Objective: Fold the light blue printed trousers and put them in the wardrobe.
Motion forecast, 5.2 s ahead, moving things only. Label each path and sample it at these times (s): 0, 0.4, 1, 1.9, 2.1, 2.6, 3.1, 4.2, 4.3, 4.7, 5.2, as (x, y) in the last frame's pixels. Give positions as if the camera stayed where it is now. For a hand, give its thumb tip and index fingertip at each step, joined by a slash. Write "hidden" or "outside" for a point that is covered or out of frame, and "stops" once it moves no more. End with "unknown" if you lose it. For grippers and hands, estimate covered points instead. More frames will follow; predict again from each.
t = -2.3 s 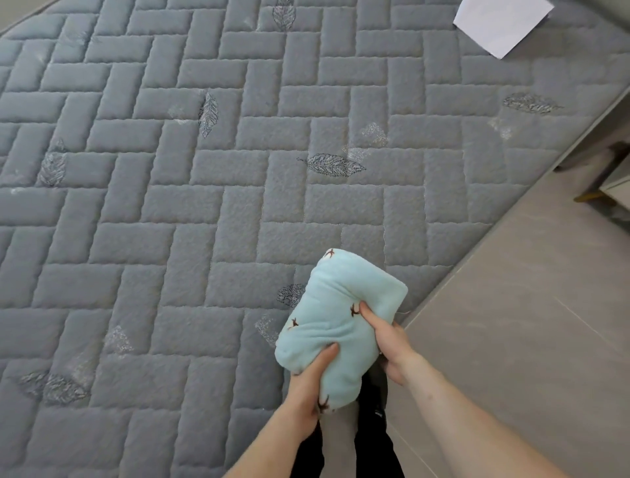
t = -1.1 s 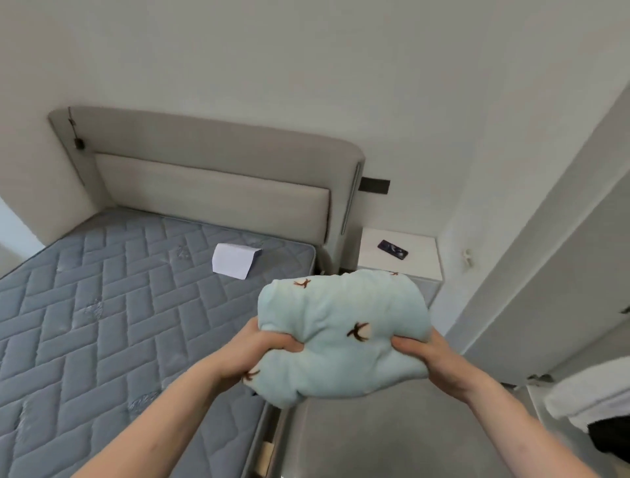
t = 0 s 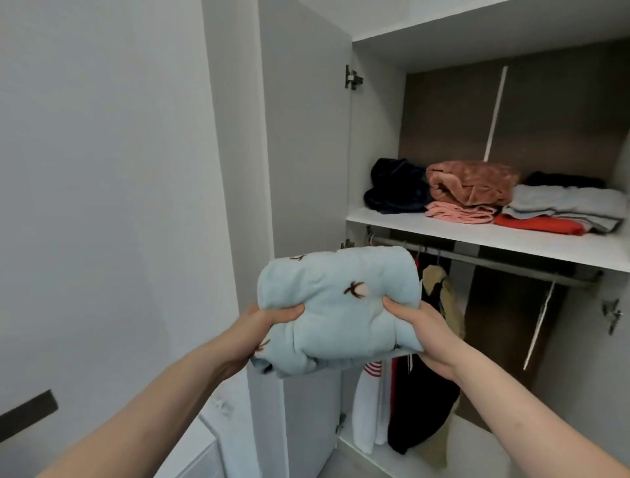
light blue printed trousers: (339, 309) (393, 248) (472, 200) (580, 162) (584, 154) (570, 176) (561, 183) (563, 168) stops
left hand: (306, 312)/(303, 305) (380, 233)/(378, 240) (456, 179)/(458, 190) (537, 131)/(540, 146) (539, 126)/(543, 141) (536, 147)/(519, 140) (542, 159)/(544, 149) (511, 156)/(520, 142) (494, 161)/(504, 146) (414, 205)/(420, 188) (296, 261)/(287, 235)
right hand: (380, 302)/(374, 295) (439, 232)/(429, 234) (518, 183)/(510, 185) (604, 150)/(594, 154) (607, 141)/(596, 146) (599, 155)/(623, 165) (579, 157)/(585, 151) (568, 153)/(580, 137) (556, 156)/(568, 139) (469, 191)/(470, 171) (417, 250)/(414, 227)

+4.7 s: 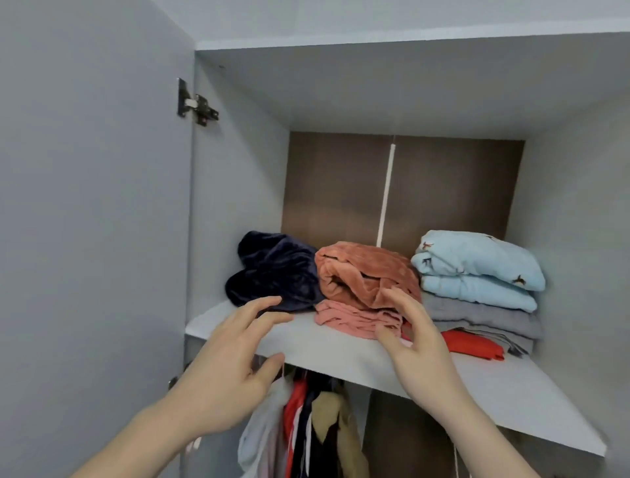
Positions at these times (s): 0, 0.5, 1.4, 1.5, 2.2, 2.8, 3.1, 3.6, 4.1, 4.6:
white wardrobe door: (89, 246) (89, 246) (22, 415) (49, 415) (246, 401) (264, 353) (266, 346) (277, 376) (284, 413) (284, 413)
left hand: (288, 350)/(300, 314) outside outside outside outside/(295, 461) outside/(339, 412) outside/(345, 401) outside/(378, 423) unknown
right hand: (381, 321)/(381, 285) outside/(280, 453) outside outside outside outside outside outside unknown

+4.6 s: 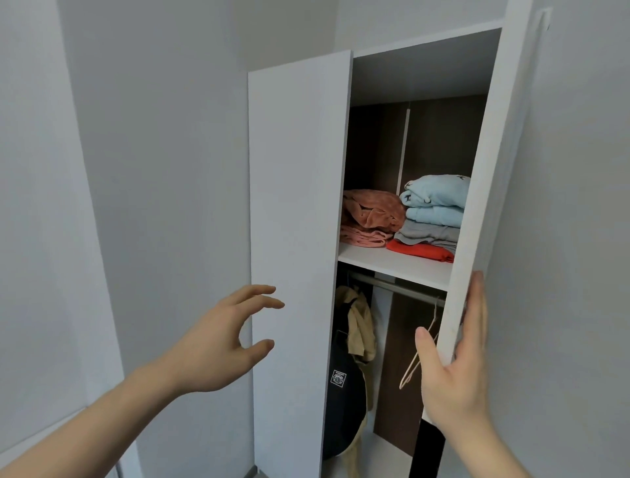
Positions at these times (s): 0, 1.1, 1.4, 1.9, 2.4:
white wardrobe door with black handle: (477, 251) (412, 220) (405, 220) (411, 215) (410, 207)
left hand: (271, 340)/(283, 307) (228, 305)/(238, 277) (231, 294)/(238, 263) (256, 279)/(262, 253) (251, 270)/(256, 245)
right hand: (414, 327)/(472, 276) (310, 273)/(333, 232) (312, 263)/(333, 231) (327, 261)/(342, 227) (333, 258)/(347, 228)

